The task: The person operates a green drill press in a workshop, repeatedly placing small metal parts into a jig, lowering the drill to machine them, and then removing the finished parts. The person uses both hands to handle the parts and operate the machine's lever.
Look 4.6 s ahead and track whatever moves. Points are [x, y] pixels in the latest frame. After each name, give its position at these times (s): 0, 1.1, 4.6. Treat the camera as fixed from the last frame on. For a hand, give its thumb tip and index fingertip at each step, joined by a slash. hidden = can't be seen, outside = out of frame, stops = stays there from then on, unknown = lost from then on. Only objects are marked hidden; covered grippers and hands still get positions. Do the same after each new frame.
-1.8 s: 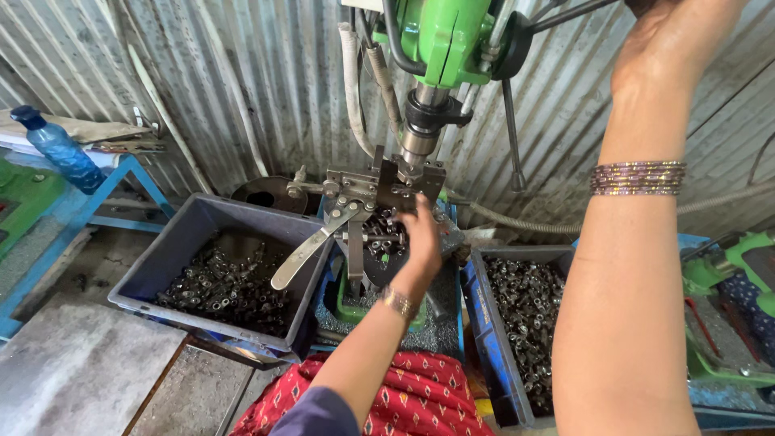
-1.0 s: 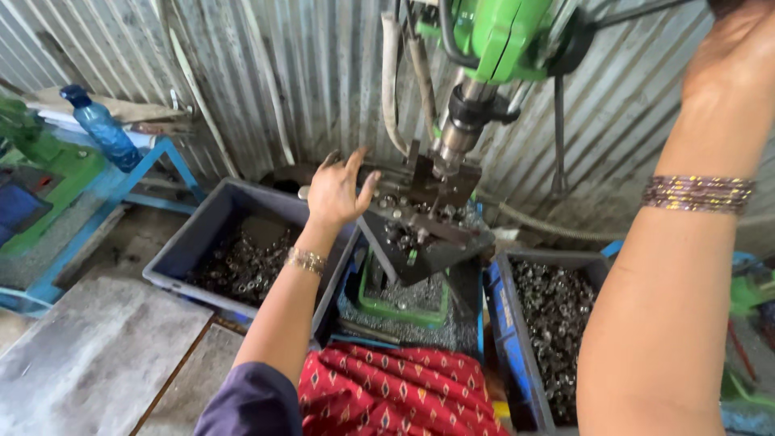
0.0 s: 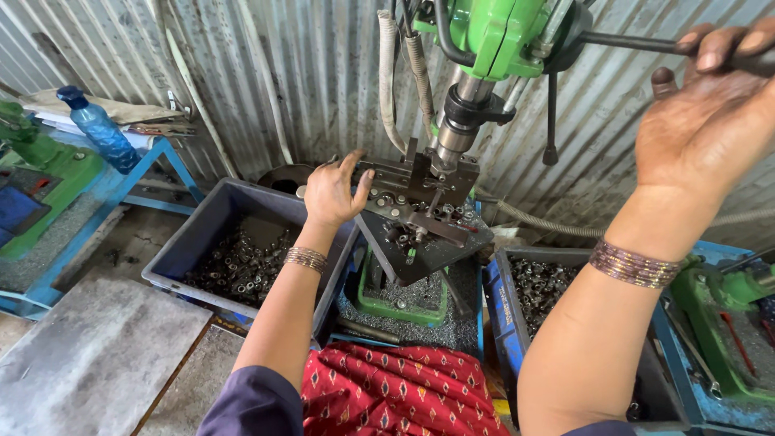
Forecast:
black drill press feed handle: [632, 42] [619, 53] hidden
silver toggle clamp lever: [320, 194] [315, 193] [317, 241]
left hand: [371, 171]/[360, 151] [363, 170]/[356, 152] [417, 261]/[411, 246]
right hand: outside/[731, 80] [764, 88]/[703, 108] unknown

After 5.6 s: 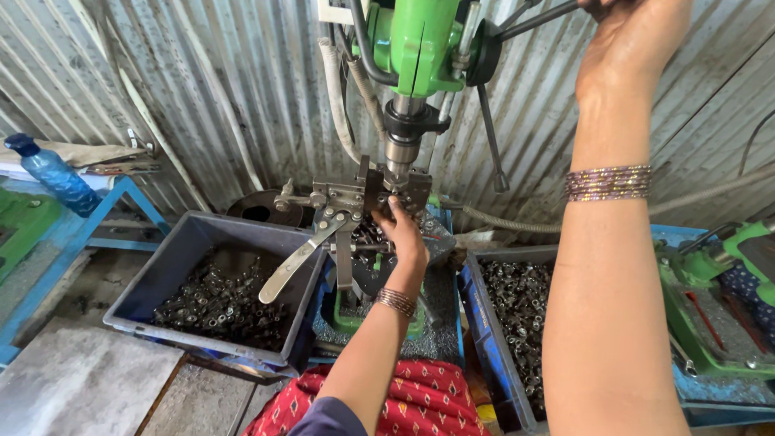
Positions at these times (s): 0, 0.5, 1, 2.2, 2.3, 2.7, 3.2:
black drill press feed handle: hidden hidden [539, 30] [535, 58] [534, 59] [535, 63] [535, 69]
silver toggle clamp lever: [291, 266] [285, 270] [279, 215] stops
left hand: [386, 191]/[373, 187] [321, 242]/[317, 226] [323, 202]/[308, 174] stops

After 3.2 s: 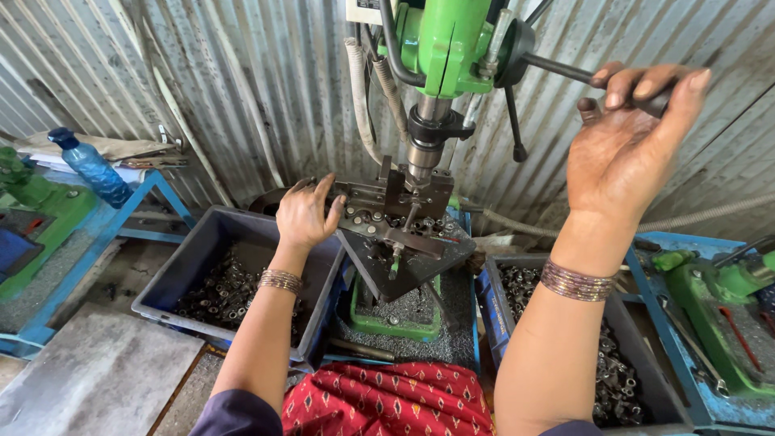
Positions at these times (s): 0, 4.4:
black drill press feed handle: [564, 70] [566, 20]
silver toggle clamp lever: [304, 214] [310, 256]
left hand: [342, 196]/[331, 173] [412, 204]/[407, 198]
right hand: [703, 94]/[638, 118] outside

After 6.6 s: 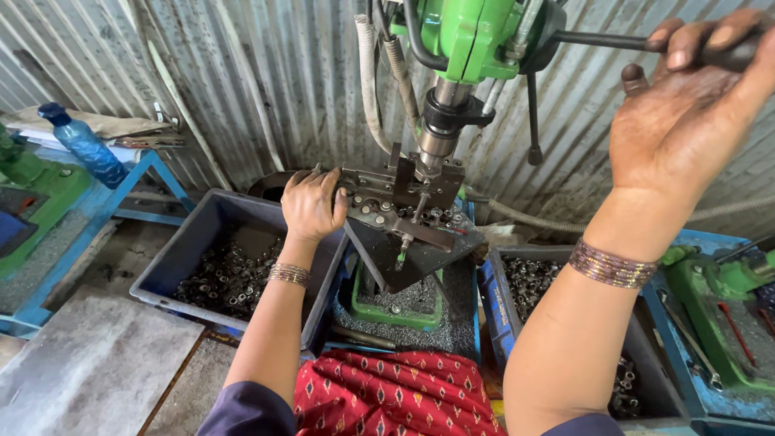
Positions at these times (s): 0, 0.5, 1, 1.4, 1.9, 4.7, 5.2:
black drill press feed handle: [608, 41] [605, 47] [605, 50] [603, 56] [589, 79] [602, 0] [596, 2]
silver toggle clamp lever: [310, 203] [311, 204] [311, 204] [313, 203] [315, 204] [314, 250] [314, 250]
left hand: [342, 188]/[337, 170] [342, 189]/[338, 170] [342, 188]/[338, 170] [343, 188]/[339, 170] [346, 187]/[341, 167] [424, 196]/[417, 187] [459, 216]/[471, 223]
right hand: [771, 58]/[702, 81] [755, 74]/[689, 95] [752, 87]/[686, 106] [757, 96]/[685, 113] [718, 126]/[654, 150] outside outside

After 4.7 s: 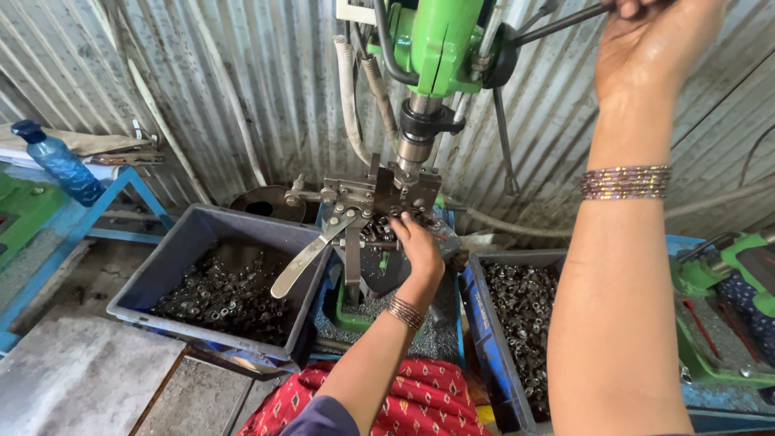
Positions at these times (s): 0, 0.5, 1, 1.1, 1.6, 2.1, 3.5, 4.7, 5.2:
black drill press feed handle: [559, 24] [555, 26] [545, 30] [546, 32] [555, 50] [555, 58] [556, 71] [564, 49] [564, 30]
silver toggle clamp lever: [300, 263] [300, 263] [278, 240] [287, 217] [290, 214] [290, 216] [290, 217] [296, 257] [299, 262]
left hand: [405, 207]/[399, 199] [439, 225]/[452, 232] [313, 208]/[299, 178] [322, 202]/[310, 171] [329, 200]/[315, 179] [326, 199]/[315, 179] [321, 199]/[317, 181] [329, 220]/[300, 197] [388, 193]/[409, 189]
right hand: outside outside outside/[671, 10] outside/[670, 14] [705, 37]/[656, 63] [697, 62]/[649, 87] [689, 89]/[640, 119] [723, 25]/[668, 58] outside/[670, 23]

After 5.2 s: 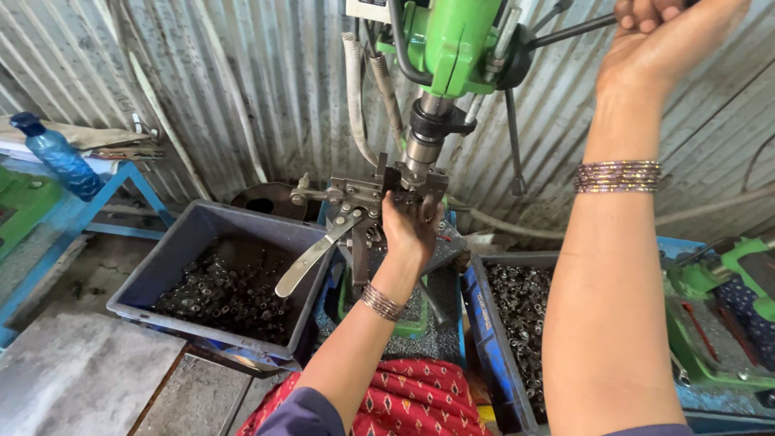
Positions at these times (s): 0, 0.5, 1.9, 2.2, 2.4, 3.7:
black drill press feed handle: [572, 31] [564, 31] [561, 39] [562, 39] [564, 37] [578, 61]
silver toggle clamp lever: [305, 262] [305, 262] [305, 262] [305, 262] [302, 259] [299, 212]
left hand: [390, 192]/[411, 188] [350, 206]/[369, 198] [400, 194]/[383, 192] [440, 239]/[432, 217] [348, 234]/[338, 212] [340, 193]/[327, 179]
right hand: outside/[678, 26] outside/[678, 2] outside/[664, 30] outside/[668, 25] outside/[668, 25] [722, 72]/[660, 100]

